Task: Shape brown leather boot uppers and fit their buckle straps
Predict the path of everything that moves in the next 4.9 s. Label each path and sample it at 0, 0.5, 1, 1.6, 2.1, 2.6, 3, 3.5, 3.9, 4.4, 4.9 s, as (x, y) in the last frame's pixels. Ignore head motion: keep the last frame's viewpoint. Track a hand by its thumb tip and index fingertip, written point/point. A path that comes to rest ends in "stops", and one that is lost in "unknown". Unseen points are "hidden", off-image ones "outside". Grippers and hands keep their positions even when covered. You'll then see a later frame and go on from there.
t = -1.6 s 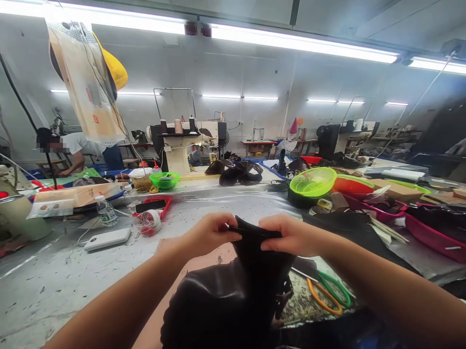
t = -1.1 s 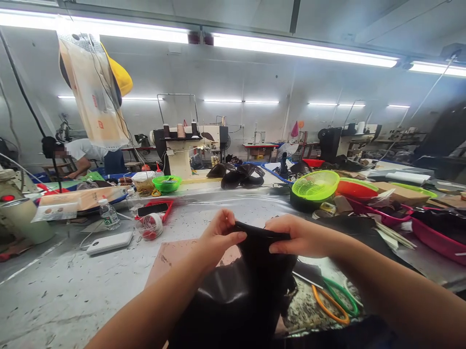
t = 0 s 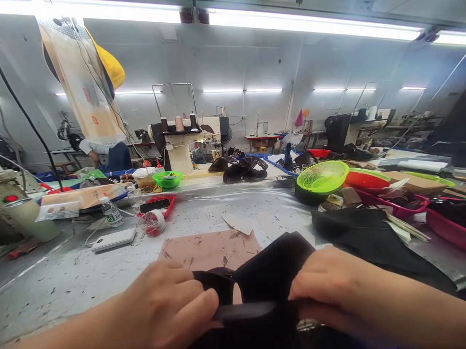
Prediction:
dark brown leather boot upper: (255, 291) (224, 271) (232, 247) (218, 273) (228, 274) (225, 272) (220, 271) (221, 278) (215, 275) stops
left hand: (216, 307)/(206, 322) (221, 218)/(228, 206) (199, 217)/(194, 214) unknown
right hand: (297, 304)/(293, 310) (238, 308)/(229, 305) (249, 261)/(251, 247) (252, 258)/(252, 256) (243, 245)/(242, 244) (252, 226)/(252, 227) (249, 263)/(246, 267) (241, 289)/(237, 290) (228, 261)/(234, 264) (228, 279)/(227, 278) (242, 281)/(236, 289)

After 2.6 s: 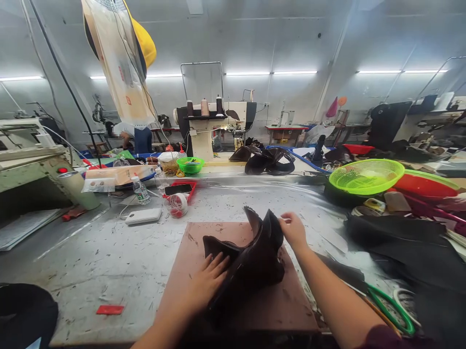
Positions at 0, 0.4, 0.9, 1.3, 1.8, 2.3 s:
dark brown leather boot upper: (249, 262) (245, 260) (246, 268) (241, 264) stops
left hand: (224, 288)/(235, 273) (227, 303)/(225, 288) (217, 293)/(220, 285) (209, 281)/(218, 281) (208, 280)/(218, 275) (206, 279)/(217, 272)
right hand: (279, 220)/(279, 221) (278, 258)/(274, 261) (268, 281)/(262, 282) (256, 253)/(261, 256) (257, 270)/(255, 269) (272, 275)/(265, 282)

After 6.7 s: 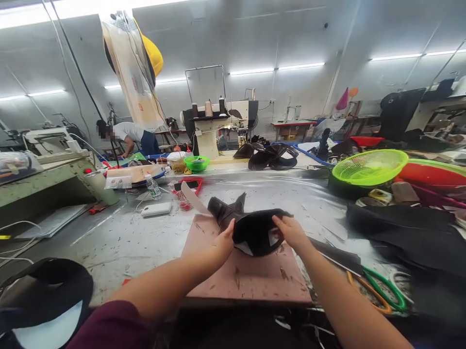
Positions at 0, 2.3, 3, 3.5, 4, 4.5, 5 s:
dark brown leather boot upper: (248, 226) (261, 227) (263, 225) (260, 223) (242, 231) (240, 234) (249, 235)
left hand: (233, 246)/(244, 243) (269, 269)/(262, 243) (278, 287)/(270, 251) (272, 251)/(276, 248) unknown
right hand: (273, 215)/(275, 224) (271, 252)/(272, 235) (292, 242)/(296, 244) (287, 233)/(285, 228) (262, 273)/(263, 267) (261, 271)/(261, 266) (288, 258)/(287, 258)

